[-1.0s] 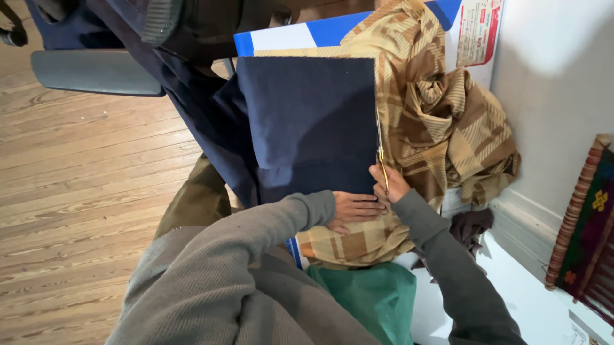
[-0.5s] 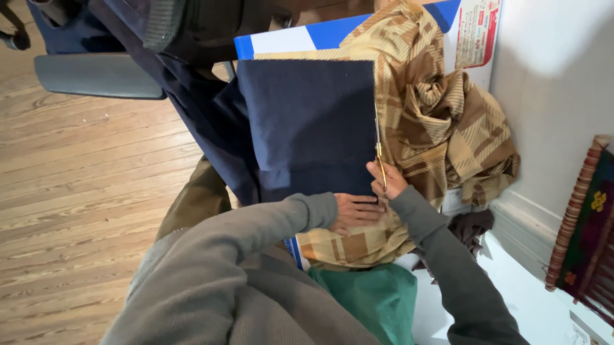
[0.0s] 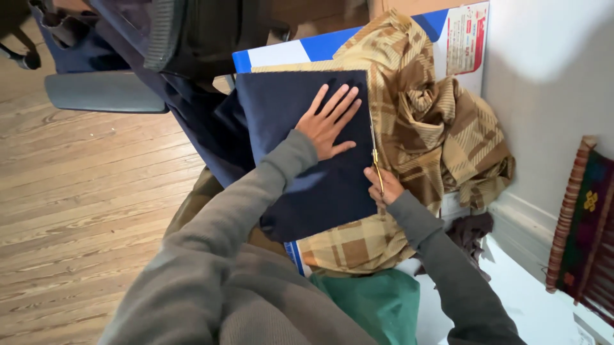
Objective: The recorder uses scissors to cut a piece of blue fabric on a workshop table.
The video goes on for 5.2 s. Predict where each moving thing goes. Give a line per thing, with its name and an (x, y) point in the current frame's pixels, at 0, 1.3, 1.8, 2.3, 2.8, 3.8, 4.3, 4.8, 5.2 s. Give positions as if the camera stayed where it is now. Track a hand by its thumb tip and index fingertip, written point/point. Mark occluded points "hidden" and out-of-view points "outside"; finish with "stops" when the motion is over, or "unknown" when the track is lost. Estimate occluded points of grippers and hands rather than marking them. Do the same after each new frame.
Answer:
gold-handled scissors: (375, 157) (375, 149) (374, 144) (373, 138) (373, 132) (373, 124) (373, 117) (372, 111) (372, 105)
right hand: (367, 170)/(368, 179) (367, 161)/(369, 171) (367, 155)/(368, 165) (368, 149)/(368, 161) (366, 143)/(368, 156) (367, 135)/(368, 148) (370, 127)/(369, 141) (367, 119)/(368, 136) (367, 114)/(367, 131)

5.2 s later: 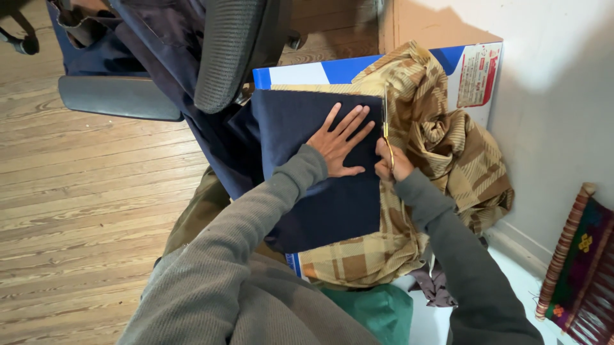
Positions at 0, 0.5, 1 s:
gold-handled scissors: (386, 131) (387, 124) (388, 119)
right hand: (381, 140)/(378, 155) (381, 135)/(377, 148) (380, 130)/(378, 142)

